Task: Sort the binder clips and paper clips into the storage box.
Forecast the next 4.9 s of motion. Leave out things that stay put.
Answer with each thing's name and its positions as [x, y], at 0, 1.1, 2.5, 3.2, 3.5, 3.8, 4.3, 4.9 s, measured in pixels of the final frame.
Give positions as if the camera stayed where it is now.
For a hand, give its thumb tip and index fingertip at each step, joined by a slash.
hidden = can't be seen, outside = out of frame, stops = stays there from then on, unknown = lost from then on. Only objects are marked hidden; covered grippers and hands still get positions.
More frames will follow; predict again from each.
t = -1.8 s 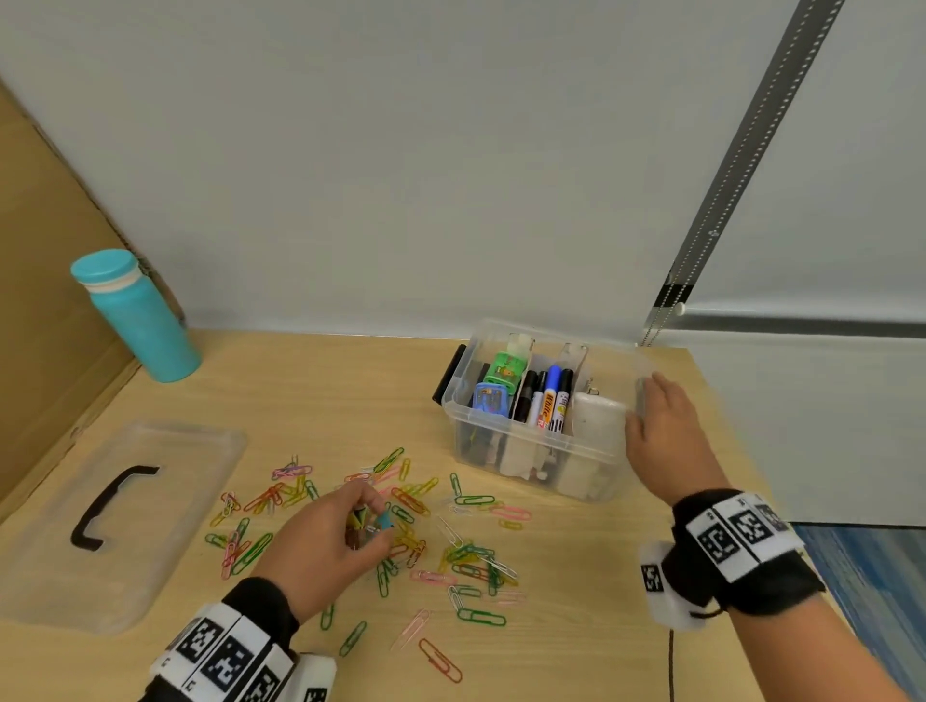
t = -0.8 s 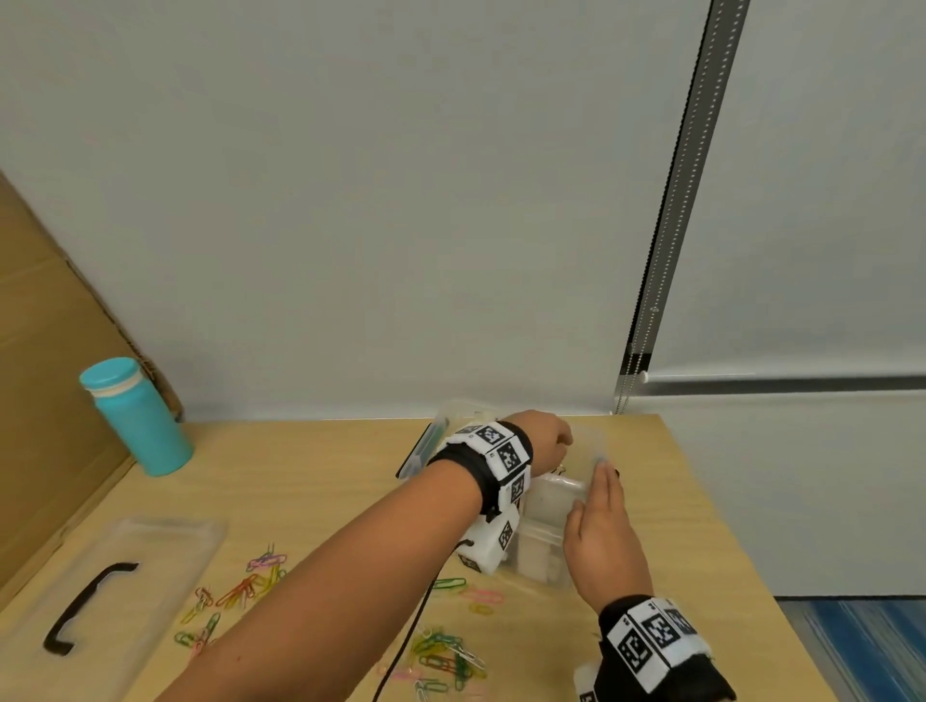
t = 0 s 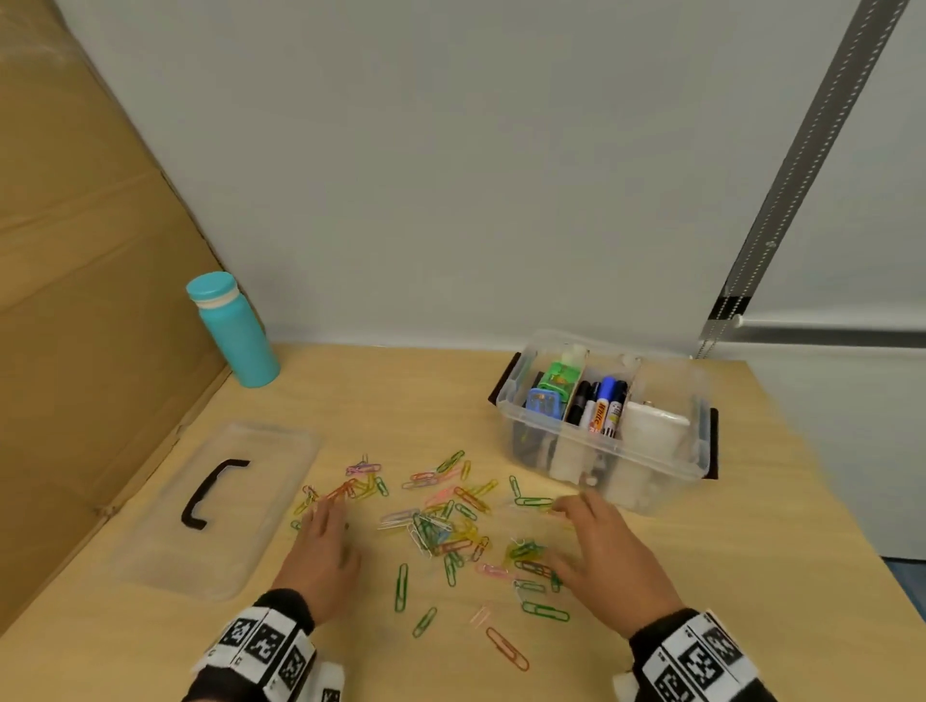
pile of colored paper clips: [441, 533] [444, 530] [449, 540] [446, 549] [445, 547] [454, 557] stops
small bunch of colored paper clips: hidden hidden hidden hidden hidden [482, 541] [515, 487] [639, 433]
small bunch of pink and purple paper clips: hidden hidden hidden hidden hidden [404, 534] [416, 513] [426, 520]
left hand: [358, 545]/[339, 492] [382, 542]/[375, 482] [425, 531]/[417, 474] [409, 554]/[428, 523] [412, 537]/[420, 532] [410, 530]/[421, 525] [424, 517]/[434, 512] [437, 525]/[445, 522]
right hand: [539, 549]/[545, 506] [518, 540]/[526, 527] [466, 500]/[454, 467] [478, 560]/[475, 520] [489, 542]/[474, 526] [488, 540]/[475, 527] [520, 506]/[507, 497] [659, 434]/[648, 430]

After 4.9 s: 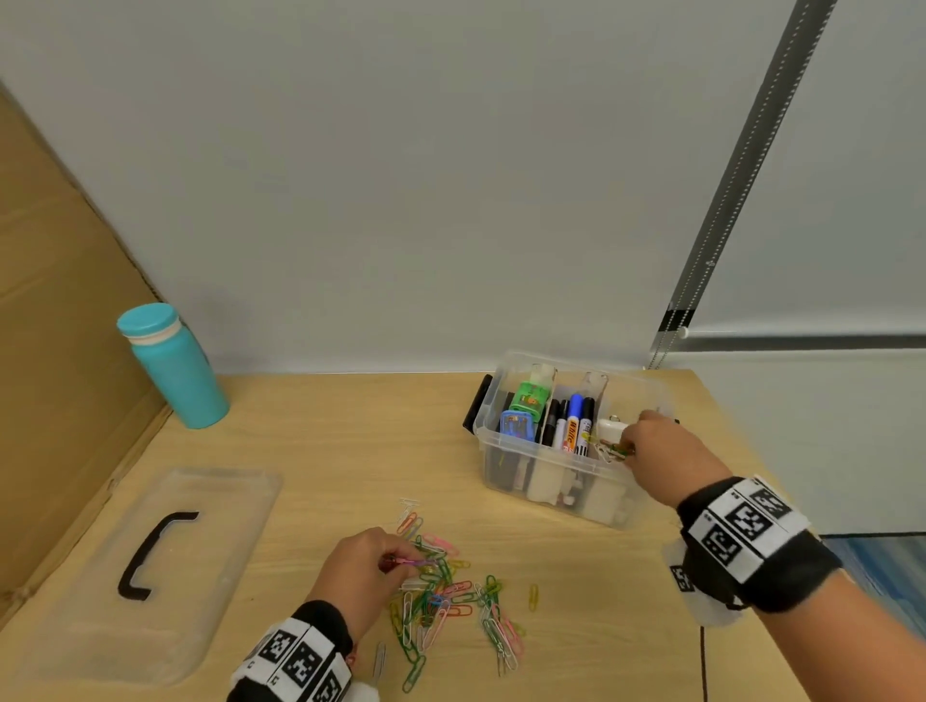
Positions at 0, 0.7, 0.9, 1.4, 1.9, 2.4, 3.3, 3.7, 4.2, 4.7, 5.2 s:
clear plastic storage box: [569, 439] [551, 442] [521, 448] [512, 443] [513, 455] stops
bunch of green and red paper clips: hidden hidden hidden hidden hidden hidden [411, 588] [413, 569] [410, 573] [403, 578] [536, 448]
small bunch of colored paper clips: hidden hidden hidden hidden hidden hidden [465, 583] [505, 540] [547, 464] hidden hidden
left hand: [420, 565]/[429, 561] [409, 572]/[424, 563] [429, 563]/[444, 564] [573, 468]/[577, 477] [442, 503]/[457, 482] [424, 686]/[409, 536] [412, 590]/[424, 580] [413, 583]/[430, 560] [407, 594]/[422, 572] [404, 599]/[417, 579] [538, 462]/[545, 436]
right hand: [631, 450]/[620, 446] [633, 459]/[655, 417] [597, 472]/[625, 426] [590, 471]/[622, 424] [591, 475]/[613, 433] [472, 679]/[510, 569] [464, 594]/[449, 593] [494, 544]/[486, 548] [555, 457]/[541, 462] [554, 467]/[541, 451] [596, 476]/[607, 436]

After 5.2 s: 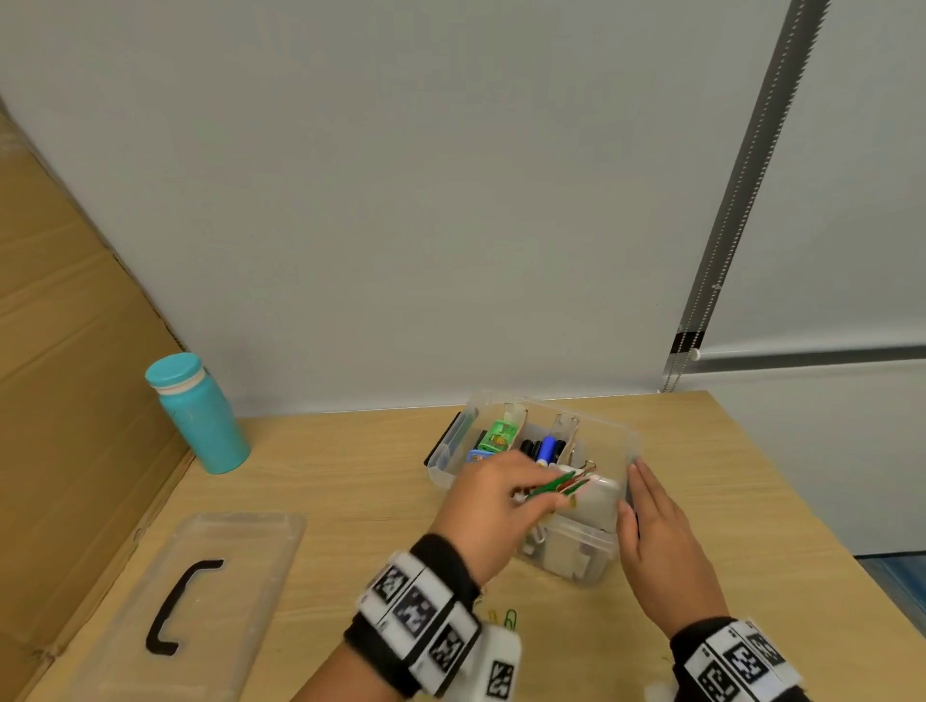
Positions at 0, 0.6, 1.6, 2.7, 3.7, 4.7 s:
pile of colored paper clips: [503, 620] [503, 620] [434, 636] [429, 627] [409, 626] [539, 512]
left hand: [565, 498]/[569, 470] [599, 502]/[602, 497] [419, 602]/[418, 576] [435, 626]/[438, 607] [432, 622]/[437, 592] [558, 520]/[558, 491]
right hand: [622, 508]/[629, 466] [628, 511]/[627, 464] [439, 660]/[458, 574] [469, 622]/[455, 597] [548, 543]/[541, 540] [622, 496]/[623, 460]

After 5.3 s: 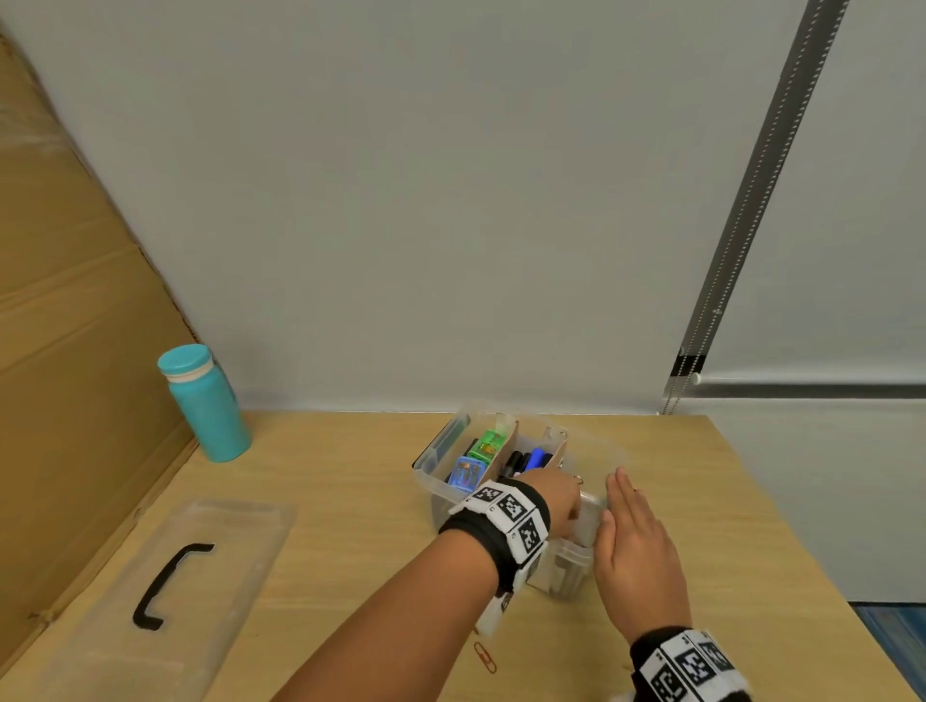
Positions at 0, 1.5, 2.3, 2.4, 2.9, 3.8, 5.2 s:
yellow paper clip: hidden [406, 636] [406, 639] [403, 635] [335, 601] hidden hidden
green paper clip: [459, 612] [459, 612] [452, 614] [452, 608] [494, 617] hidden hidden
left hand: [567, 519]/[567, 513] [408, 629]/[404, 626] [397, 620]/[407, 613] [393, 620]/[404, 611] [334, 591]/[354, 576] [377, 609]/[378, 608] [558, 517]/[574, 511]
right hand: [607, 517]/[606, 475] [498, 622]/[481, 628] [461, 612]/[460, 609] [458, 604]/[461, 612] [488, 578]/[475, 599] [460, 647]/[471, 646] [601, 516]/[602, 479]

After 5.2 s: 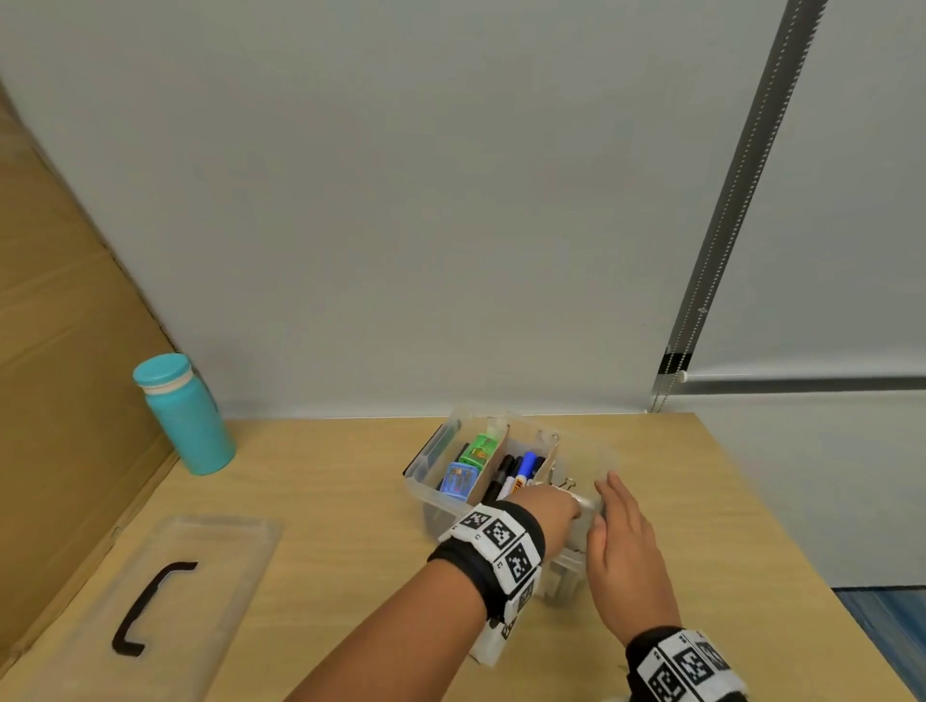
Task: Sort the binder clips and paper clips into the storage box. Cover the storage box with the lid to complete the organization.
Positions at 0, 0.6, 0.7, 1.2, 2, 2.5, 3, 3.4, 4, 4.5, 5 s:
clear plastic storage box: [509, 495] [508, 505] [508, 505] [508, 505] [508, 505] [523, 509] [494, 521] [494, 516] stops
clear lid with black handle: [159, 611] [159, 611] [159, 611] [175, 622] [389, 497] [518, 477] [493, 497] [491, 488] stops
left hand: [552, 522]/[568, 514] [287, 533]/[309, 496] [205, 561]/[212, 524] [151, 611]/[124, 590] [341, 466]/[351, 415] [451, 457]/[433, 423] [433, 501]/[401, 458] [435, 493]/[400, 452] [457, 510]/[383, 449] [464, 487]/[411, 448] [461, 475]/[405, 435]
right hand: [595, 519]/[595, 482] [536, 520]/[533, 476] [450, 537]/[445, 491] [257, 618]/[262, 570] [497, 444]/[498, 445] [608, 474]/[615, 461] [583, 481]/[594, 447] [576, 468]/[585, 436] [533, 465]/[580, 451] [526, 464]/[585, 443] [522, 461]/[589, 436]

